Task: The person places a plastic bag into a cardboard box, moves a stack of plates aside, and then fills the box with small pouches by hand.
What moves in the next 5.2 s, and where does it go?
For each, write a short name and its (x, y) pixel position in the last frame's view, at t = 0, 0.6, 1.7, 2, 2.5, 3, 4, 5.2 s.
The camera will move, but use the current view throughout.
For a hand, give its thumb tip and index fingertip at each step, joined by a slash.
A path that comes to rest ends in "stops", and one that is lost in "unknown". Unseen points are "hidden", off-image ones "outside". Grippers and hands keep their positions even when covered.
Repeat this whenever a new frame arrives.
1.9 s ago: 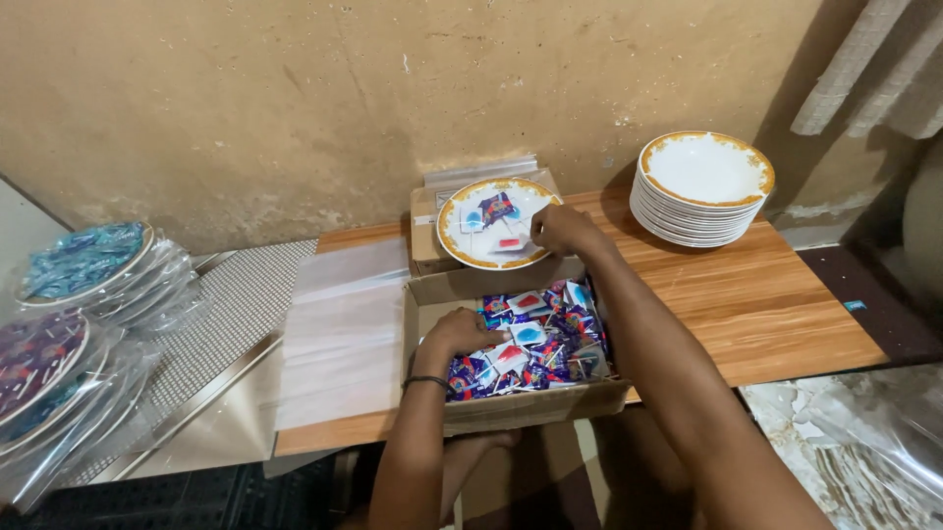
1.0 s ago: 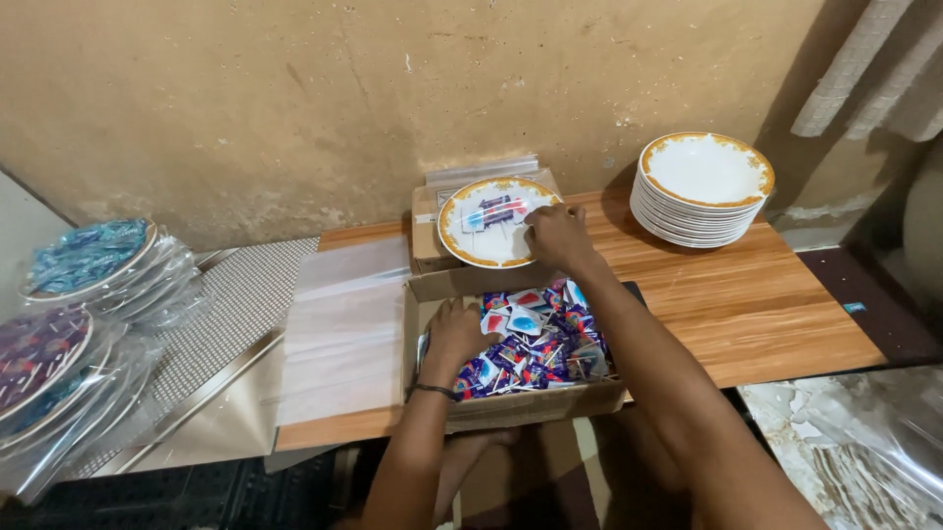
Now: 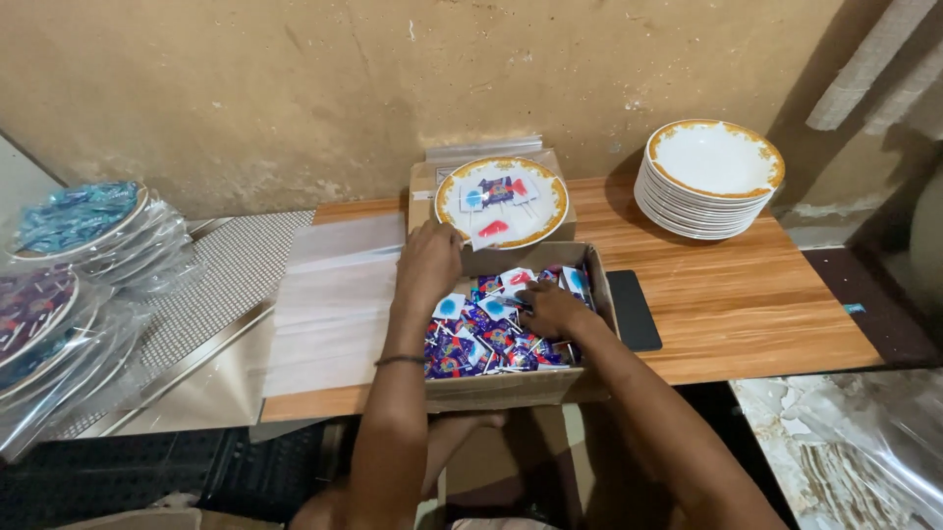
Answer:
red lollipop in wrapper: (491, 230) (473, 200) stops
purple wrapped lollipop: hidden hidden hidden hidden (505, 280) (510, 246) (519, 193) (522, 194)
left hand: (453, 248)/(455, 248) (453, 217)/(448, 211) (470, 323)/(452, 309) (457, 305)/(464, 281) (474, 303)/(471, 285) (466, 294)/(466, 280) (461, 292)/(464, 278) (451, 294)/(448, 287)
right hand: (522, 318)/(521, 297) (521, 315)/(518, 295) (520, 306)/(526, 304) (527, 298)/(524, 289) (530, 294)/(525, 278) (540, 242)/(529, 239) (536, 213)/(536, 212) (516, 318)/(519, 298)

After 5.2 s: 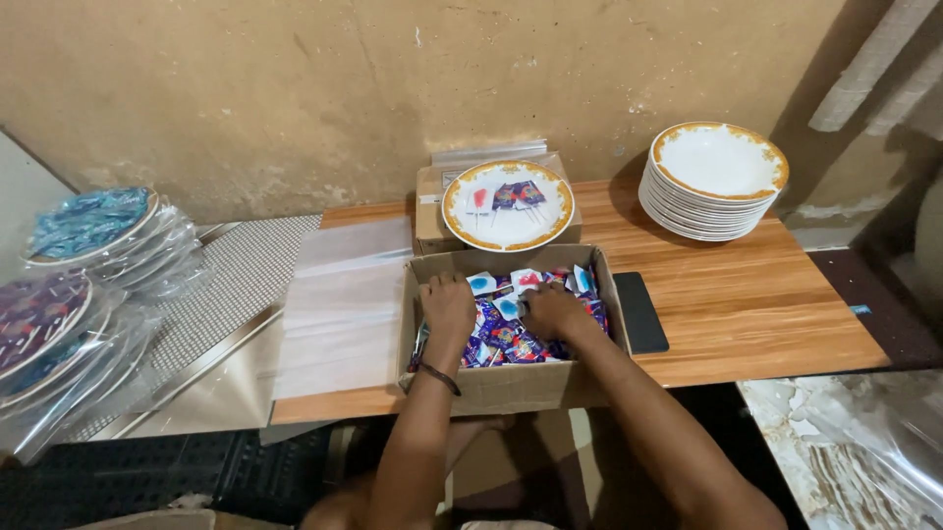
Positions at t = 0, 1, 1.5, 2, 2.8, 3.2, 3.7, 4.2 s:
blue lollipop in wrapper: (480, 283) (485, 230) (464, 215) (473, 199) stops
left hand: (461, 295)/(459, 289) (458, 233)/(459, 230) (452, 226)/(447, 222) (466, 214)/(454, 214) (472, 298)/(459, 306) (486, 318)/(470, 310) (496, 337)/(486, 304) (489, 307)/(462, 303)
right hand: (526, 317)/(528, 298) (527, 316)/(526, 298) (527, 315)/(526, 297) (527, 316)/(527, 296) (537, 311)/(533, 304) (534, 306)/(531, 300) (527, 306)/(529, 294) (533, 288)/(542, 295)

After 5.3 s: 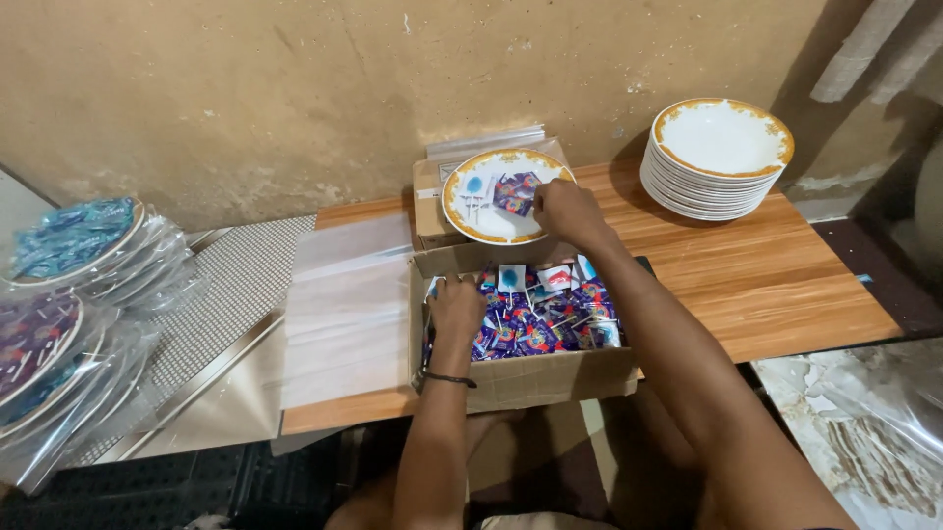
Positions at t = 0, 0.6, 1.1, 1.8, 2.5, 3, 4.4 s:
purple wrapped lollipop: (514, 200) (518, 182) (528, 180) (528, 188) stops
purple wrapped blue lollipop: hidden (483, 266) (487, 265) (495, 242) (504, 213) (494, 195) (465, 190)
left hand: (475, 298)/(470, 288) (474, 289)/(470, 282) (474, 287)/(472, 283) (468, 303)/(468, 302) (484, 234)/(489, 230) (478, 210)/(481, 205) (487, 309)/(458, 301)
right hand: (544, 212)/(542, 213) (534, 193)/(538, 189) (532, 200)/(528, 195) (539, 305)/(539, 288) (534, 308)/(535, 286) (535, 309)/(533, 285) (537, 293)/(534, 291)

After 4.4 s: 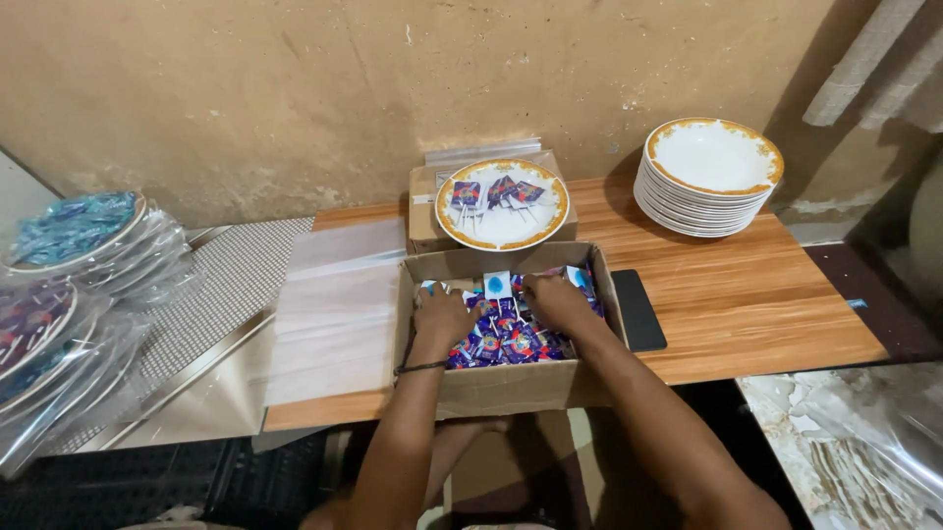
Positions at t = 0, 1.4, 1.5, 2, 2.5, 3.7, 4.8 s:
red lollipop in wrapper: hidden (527, 232) (526, 228) (518, 209) (529, 187) (522, 183) (522, 183)
left hand: (479, 309)/(452, 300) (471, 302)/(462, 287) (472, 301)/(459, 282) (480, 311)/(461, 296) (468, 306)/(467, 299) (462, 302)/(455, 294) (476, 232)/(479, 232)
right hand: (528, 295)/(526, 293) (553, 230)/(554, 228) (557, 232)/(558, 231) (546, 220)/(549, 219) (549, 192)/(555, 191) (540, 304)/(537, 298) (539, 306)/(534, 297)

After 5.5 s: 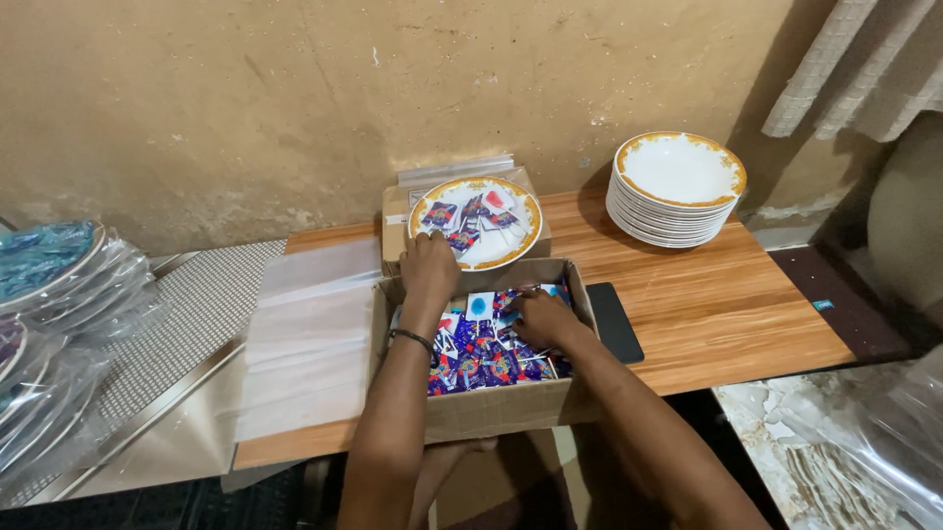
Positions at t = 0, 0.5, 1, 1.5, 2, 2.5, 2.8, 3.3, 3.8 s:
purple wrapped lollipop: (463, 240) (476, 236) (448, 222) (448, 202) stops
left hand: (443, 257)/(438, 245) (449, 253)/(451, 248) (433, 245)/(430, 236) (442, 222)/(437, 211) (453, 221)/(451, 221) (433, 310)/(419, 319) (418, 323)/(409, 319) (419, 319)/(429, 310) (422, 321)/(418, 326)
right hand: (517, 323)/(509, 313) (516, 322)/(509, 312) (516, 324)/(509, 313) (517, 322)/(510, 311) (516, 325)/(508, 314) (515, 326)/(509, 315) (506, 326)/(484, 306) (504, 327)/(499, 326) (504, 298)/(505, 295)

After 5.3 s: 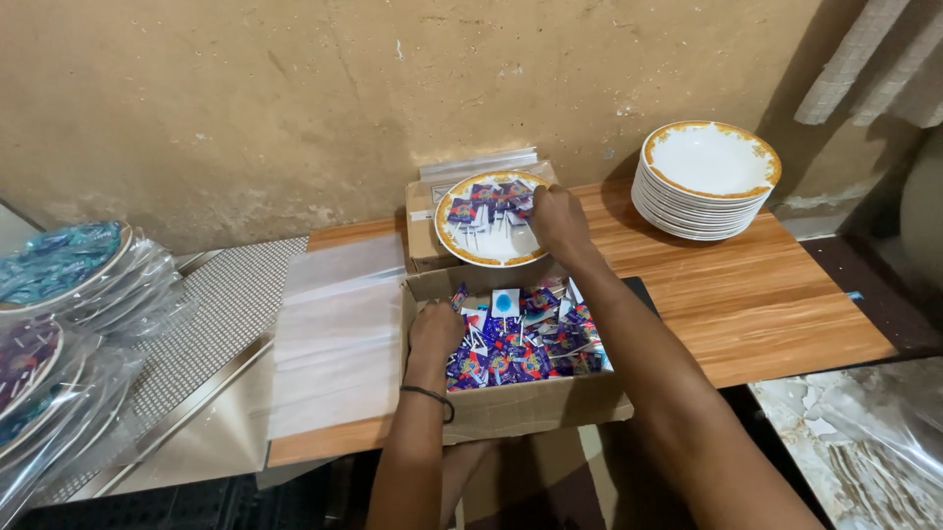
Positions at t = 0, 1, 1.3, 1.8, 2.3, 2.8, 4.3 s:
purple wrapped blue lollipop: hidden (456, 300) (466, 279) (482, 241) (486, 232) (473, 213) (470, 213)
left hand: (453, 317)/(445, 316) (436, 310)/(436, 302) (429, 301)/(426, 305) (456, 246)/(458, 249) (468, 250)/(466, 248) (456, 227)/(456, 223) (477, 315)/(463, 324)
right hand: (540, 209)/(541, 206) (526, 317)/(529, 303) (530, 321)/(531, 308) (528, 320)/(529, 307) (529, 320)/(529, 308) (532, 320)/(532, 310) (535, 312)/(530, 304)

